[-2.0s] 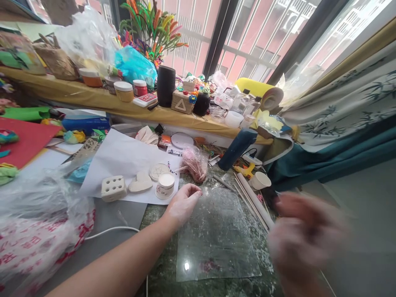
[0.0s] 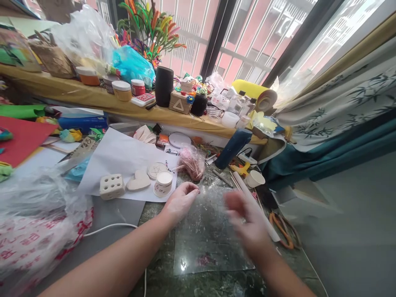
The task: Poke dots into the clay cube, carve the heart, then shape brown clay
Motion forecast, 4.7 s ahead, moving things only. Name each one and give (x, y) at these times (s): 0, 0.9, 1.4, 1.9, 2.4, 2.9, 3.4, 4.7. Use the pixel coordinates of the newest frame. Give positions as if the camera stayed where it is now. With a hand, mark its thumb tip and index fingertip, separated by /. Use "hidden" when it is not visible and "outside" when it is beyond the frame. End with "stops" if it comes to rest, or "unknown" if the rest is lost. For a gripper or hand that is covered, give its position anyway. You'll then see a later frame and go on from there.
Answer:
brown clay lump: (235, 202) (222, 199) (214, 208) (241, 200) (209, 208) (219, 202) (209, 205) (227, 205)
right hand: (249, 214)/(248, 191) (219, 206)/(217, 189) (212, 219)/(216, 199) (234, 212)/(234, 193) (206, 216)/(202, 201) (224, 215)/(224, 194) (208, 212)/(209, 197) (231, 203)/(229, 196)

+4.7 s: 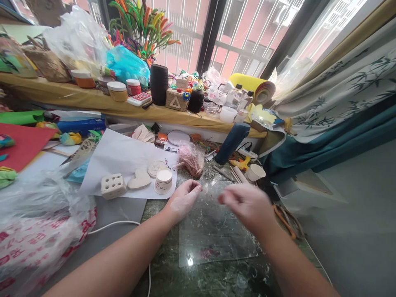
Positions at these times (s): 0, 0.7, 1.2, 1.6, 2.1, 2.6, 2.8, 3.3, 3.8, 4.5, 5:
brown clay lump: (226, 199) (253, 183) (212, 202) (207, 208) (211, 205) (212, 204) (206, 212) (214, 212) (238, 190) (211, 203) (213, 201)
left hand: (201, 186)/(201, 190) (202, 189)/(202, 191) (202, 189)/(202, 190) (201, 186)/(201, 190) (202, 188)/(202, 190) (203, 189)/(202, 190) (203, 189)/(202, 190) (213, 226)/(217, 202) (200, 181)/(199, 187) (199, 184)/(200, 191) (201, 186)/(200, 192)
right hand: (230, 197)/(229, 191) (235, 189)/(246, 174) (207, 209)/(209, 191) (204, 216)/(206, 195) (220, 214)/(218, 203) (210, 214)/(209, 194) (208, 221)/(204, 199) (213, 223)/(218, 198) (240, 193)/(238, 179) (207, 207)/(207, 193) (212, 208)/(220, 188)

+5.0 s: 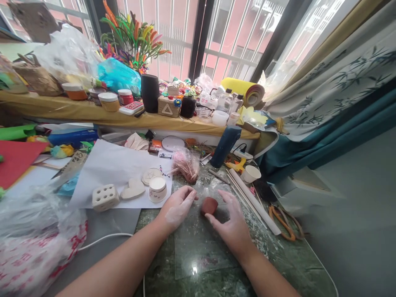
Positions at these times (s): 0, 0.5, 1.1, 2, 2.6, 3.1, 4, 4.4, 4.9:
brown clay lump: (210, 206) (221, 198) (207, 207) (222, 204) (217, 206) (209, 206) (214, 206) (208, 210) (259, 193)
left hand: (197, 191)/(197, 197) (197, 192)/(197, 198) (207, 221)/(204, 200) (206, 230)/(205, 195) (207, 240)/(205, 194) (205, 231)/(205, 195) (204, 233)/(205, 195) stops
right hand: (209, 214)/(216, 192) (217, 209)/(224, 187) (209, 212)/(211, 198) (219, 210)/(222, 198) (211, 209)/(213, 198) (206, 214)/(205, 205) (212, 210)/(213, 196) (208, 218)/(213, 196) (248, 204)/(268, 185)

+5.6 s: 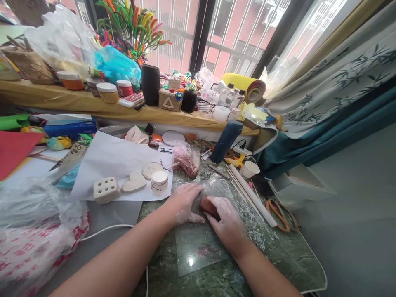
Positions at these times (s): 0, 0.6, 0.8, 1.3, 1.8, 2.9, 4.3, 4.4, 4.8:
brown clay lump: (209, 206) (210, 208) (210, 209) (255, 197) (213, 201) (274, 195) (206, 196) (206, 199) (204, 202)
left hand: (205, 226)/(205, 190) (206, 227)/(206, 191) (206, 226)/(206, 192) (206, 227)/(206, 194) (206, 226)/(206, 193) (203, 227)/(206, 194) (207, 205)/(207, 190) (207, 209)/(210, 189) (210, 206)/(216, 193)

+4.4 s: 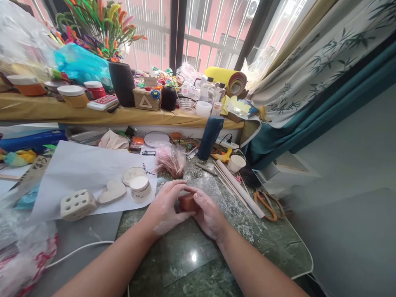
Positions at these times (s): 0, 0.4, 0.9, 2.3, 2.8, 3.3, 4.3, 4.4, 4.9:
brown clay lump: (188, 202) (186, 206) (188, 211) (193, 207) (194, 206) (213, 215) (202, 206) (213, 208) (187, 195)
left hand: (192, 212)/(193, 191) (194, 209)/(199, 195) (195, 211)/(202, 203) (191, 195)/(197, 196) (194, 197)/(198, 205) (195, 202)/(201, 193) (212, 226)/(204, 189) (212, 228)/(205, 190) (199, 199)/(195, 188)
right hand: (194, 194)/(186, 189) (196, 196)/(184, 188) (196, 210)/(181, 197) (197, 196)/(184, 204) (200, 192)/(187, 200) (211, 186)/(206, 207) (210, 184)/(198, 194) (211, 185)/(205, 200) (213, 182)/(191, 187)

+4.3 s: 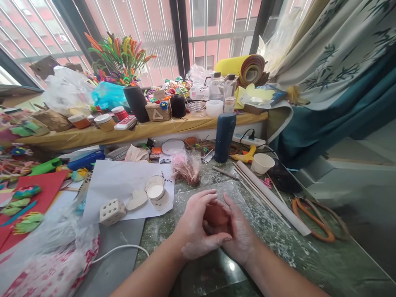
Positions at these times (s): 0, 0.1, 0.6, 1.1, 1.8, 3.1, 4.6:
brown clay lump: (217, 217) (228, 221) (198, 205) (210, 213) (213, 228) (268, 184) (197, 205)
left hand: (230, 242)/(217, 198) (229, 245)/(218, 199) (213, 209)/(209, 196) (218, 219)/(219, 202) (233, 265)/(224, 205) (197, 189)/(203, 189) (183, 185)/(197, 186)
right hand: (224, 192)/(210, 203) (225, 193)/(219, 210) (225, 191)/(202, 197) (216, 203)/(208, 205) (218, 205)/(201, 198) (274, 185)/(271, 182) (223, 204)/(221, 190)

